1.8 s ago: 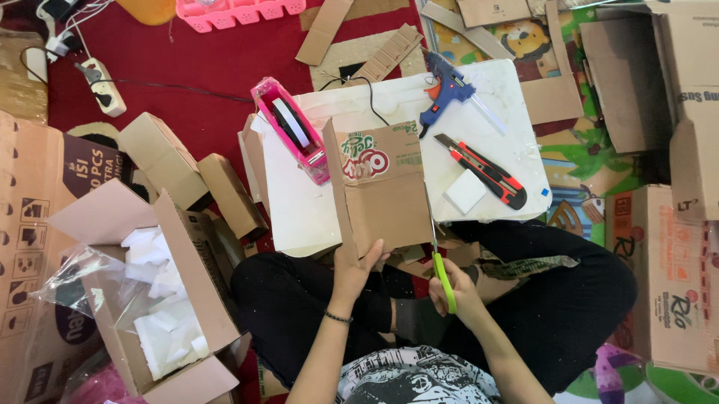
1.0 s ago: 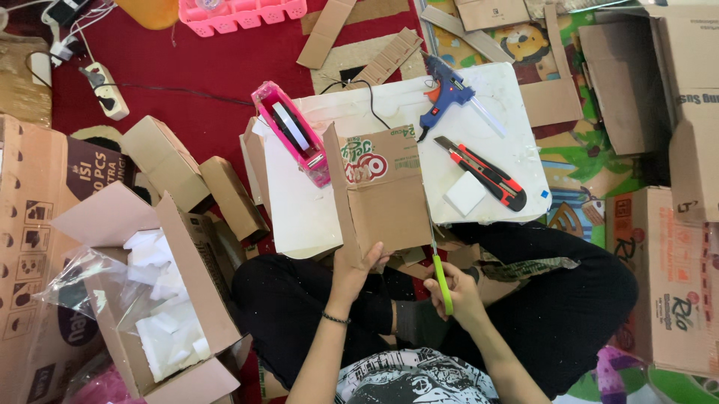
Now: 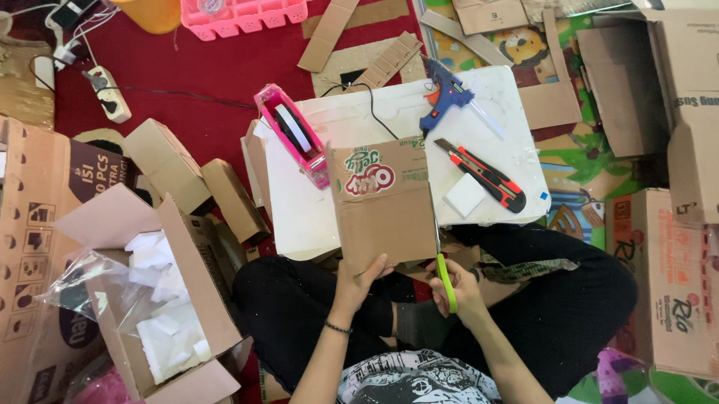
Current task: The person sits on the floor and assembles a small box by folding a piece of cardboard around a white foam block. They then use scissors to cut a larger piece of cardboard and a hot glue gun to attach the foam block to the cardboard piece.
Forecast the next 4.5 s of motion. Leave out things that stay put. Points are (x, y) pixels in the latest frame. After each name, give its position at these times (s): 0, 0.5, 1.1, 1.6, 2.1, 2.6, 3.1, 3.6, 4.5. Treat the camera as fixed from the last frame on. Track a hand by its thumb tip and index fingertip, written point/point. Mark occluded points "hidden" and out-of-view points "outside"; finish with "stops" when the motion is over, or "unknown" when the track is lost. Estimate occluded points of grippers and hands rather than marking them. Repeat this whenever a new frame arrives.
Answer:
cardboard piece with Okky Jelly logo: (383, 204) (383, 204) (385, 204) (386, 213) (385, 216) (379, 228) (369, 238) (363, 240) (336, 190)
green-handled scissors: (442, 259) (441, 260) (442, 264) (445, 261) (444, 264) (443, 259) (436, 268) (428, 270) (436, 283)
left hand: (389, 252)/(386, 250) (389, 253)/(383, 251) (388, 255)/(382, 246) (392, 262)/(386, 256) (388, 266)/(377, 251) (379, 282)/(380, 267) (376, 292)/(384, 294) (368, 296)/(365, 275) (345, 255)/(344, 245)
right hand: (427, 281)/(428, 269) (429, 283)/(427, 270) (428, 283)/(427, 274) (431, 279)/(431, 269) (428, 283)/(429, 271) (436, 286)/(433, 291) (423, 286)/(418, 269) (415, 289)/(407, 268) (450, 326)/(421, 296)

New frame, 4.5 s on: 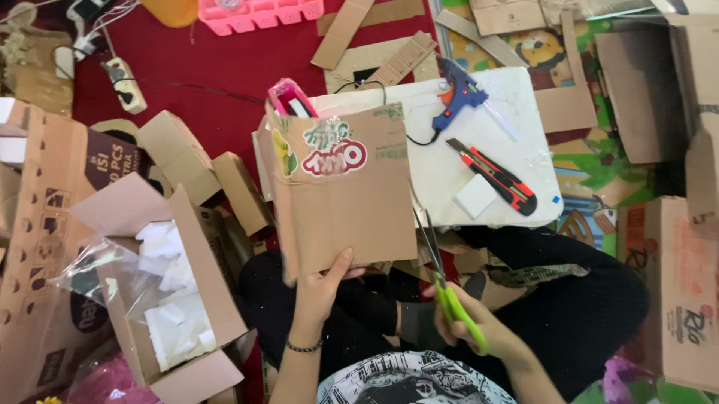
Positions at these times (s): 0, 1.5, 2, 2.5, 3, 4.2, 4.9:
cardboard piece with Okky Jelly logo: (344, 189) (367, 220) (371, 228) (379, 235) (376, 235) (378, 242) (374, 254)
left hand: (351, 253)/(350, 243) (375, 275)/(378, 265) (372, 283)/(371, 267) (375, 292)/(380, 278) (377, 291)/(375, 272) (373, 295)/(380, 306) (375, 310)/(373, 293)
right hand: (454, 328)/(425, 297) (418, 280)/(417, 274) (420, 290)/(415, 278) (420, 301)/(415, 274) (423, 288)/(419, 278) (425, 299)/(414, 285) (425, 297)/(416, 279)

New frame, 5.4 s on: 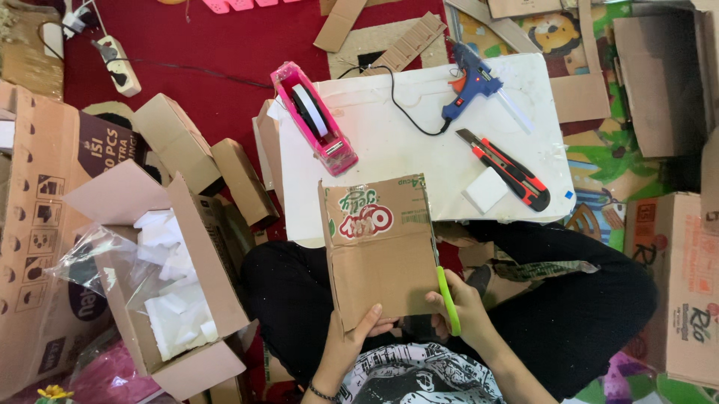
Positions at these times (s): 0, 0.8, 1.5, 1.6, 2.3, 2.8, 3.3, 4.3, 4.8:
cardboard piece with Okky Jelly logo: (380, 249) (376, 236) (379, 235) (373, 234) (377, 240) (336, 199) (444, 204) (467, 177) (460, 176)
green-handled scissors: (444, 282) (444, 284) (445, 284) (442, 285) (444, 288) (516, 288) (551, 212) (472, 336) (459, 336)
left hand: (382, 306)/(378, 288) (380, 294)/(376, 278) (376, 291)/(375, 280) (375, 290)/(375, 279) (379, 294)/(371, 277) (291, 249)/(276, 224) (397, 168)/(392, 133) (426, 250)/(423, 254) (409, 244)/(409, 246)
right hand: (422, 296)/(426, 288) (424, 292)/(418, 279) (425, 301)/(418, 285) (424, 306)/(420, 293) (422, 297)/(419, 282) (527, 316)/(497, 295) (501, 229)/(518, 225) (470, 370)/(461, 349) (457, 365)/(448, 357)

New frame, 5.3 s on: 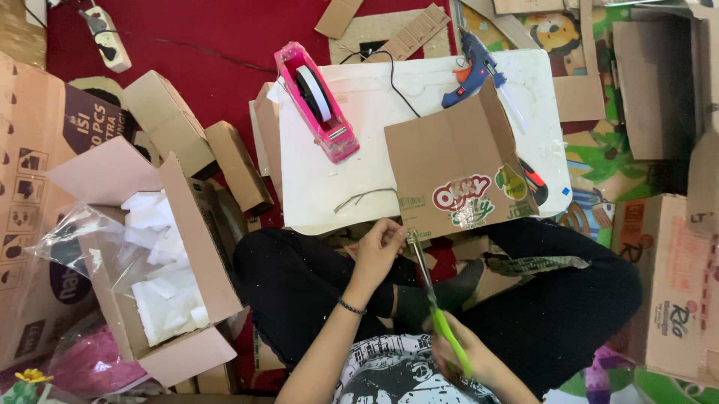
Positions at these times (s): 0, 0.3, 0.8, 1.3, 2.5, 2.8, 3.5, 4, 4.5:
cardboard piece with Okky Jelly logo: (458, 166) (456, 166) (457, 167) (458, 167) (442, 168) (435, 167) (435, 174) (433, 175) (429, 186)
green-handled scissors: (436, 312) (424, 287) (428, 287) (426, 287) (419, 271) (416, 272) (414, 274) (419, 276) (429, 290)
left hand: (405, 229)/(403, 238) (406, 233)/(406, 243) (406, 234)/(407, 243) (406, 234)/(406, 243) (402, 235)/(399, 244) (386, 223)/(388, 232) (390, 228)/(389, 237) (389, 230)/(390, 233) (366, 184)/(361, 182)
right hand: (431, 343)/(422, 328) (416, 309)/(410, 305) (418, 310)/(418, 311) (413, 313)/(421, 315) (407, 298)/(418, 300) (406, 300)/(414, 301) (409, 304)/(411, 300) (416, 309)/(418, 303) (428, 318)/(430, 316)

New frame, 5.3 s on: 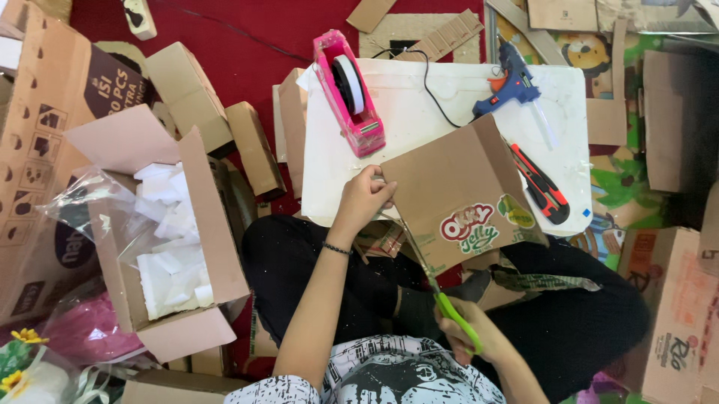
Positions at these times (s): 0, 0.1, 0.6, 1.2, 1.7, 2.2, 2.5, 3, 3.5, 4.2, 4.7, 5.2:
cardboard piece with Okky Jelly logo: (460, 194) (463, 194) (463, 203) (463, 202) (461, 202) (462, 205) (462, 205) (461, 162) (439, 151) (402, 195) (356, 176) (350, 174)
green-handled scissors: (440, 295) (445, 296) (433, 292) (435, 290) (431, 287) (430, 288) (424, 291) (448, 314) (565, 269) (530, 234) (468, 252) (476, 236)
left hand: (396, 184)/(390, 184) (399, 185)/(391, 184) (400, 190)/(395, 187) (399, 189)/(394, 187) (399, 188)/(394, 188) (398, 191)/(391, 189) (396, 189)/(392, 187) (394, 195)/(385, 186) (428, 244)/(427, 222) (405, 254)/(399, 237) (383, 245)/(393, 234) (394, 240)/(362, 208)
right hand: (438, 325)/(440, 328) (445, 324)/(445, 328) (435, 317)/(430, 318) (432, 319)/(430, 316) (419, 313)/(427, 314) (448, 317)/(419, 312) (448, 319)/(415, 317) (448, 348)/(445, 331) (512, 280)/(520, 258) (466, 241)/(494, 236) (443, 272)/(456, 250) (464, 276)/(469, 243)

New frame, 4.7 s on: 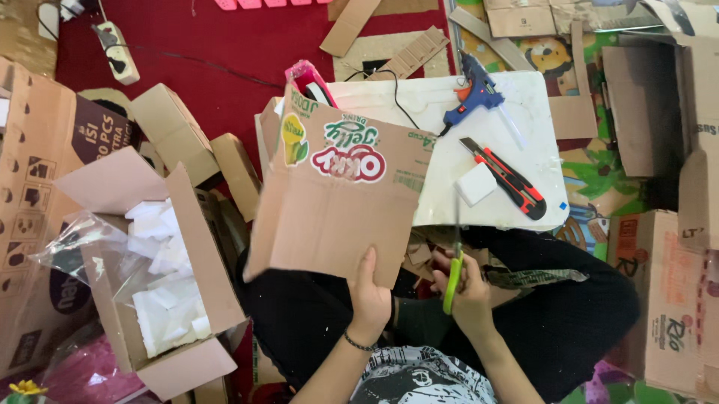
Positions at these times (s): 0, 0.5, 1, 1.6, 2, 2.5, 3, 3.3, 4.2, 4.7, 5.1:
cardboard piece with Okky Jelly logo: (340, 193) (334, 192) (374, 228) (393, 278) (390, 266) (408, 274) (419, 279) (416, 285) (410, 317) (415, 350) (426, 341)
green-handled scissors: (456, 256) (463, 240) (558, 157) (548, 157) stops
white square foam block: (476, 184) (476, 184) (476, 184) (476, 184) (476, 184) (476, 184) (476, 184) (476, 184) (428, 327) (416, 360) (428, 347)
left hand: (373, 257)/(382, 245) (382, 251)/(350, 223) (353, 281)/(349, 245) (345, 293)/(361, 286) (288, 253)/(381, 223) (410, 316)/(388, 220) (434, 324)/(411, 244) (435, 310)/(406, 256) (440, 373)/(398, 285) (440, 400)/(410, 317) (451, 395)/(425, 307)
right hand: (435, 278)/(445, 255) (456, 280)/(457, 247) (561, 183)/(581, 166) (521, 191)/(526, 158) (444, 253)/(439, 230) (444, 343)/(425, 239) (460, 283)/(426, 227) (468, 203)/(485, 181) (443, 382)/(437, 316) (431, 356)/(421, 321) (443, 337)/(433, 304)

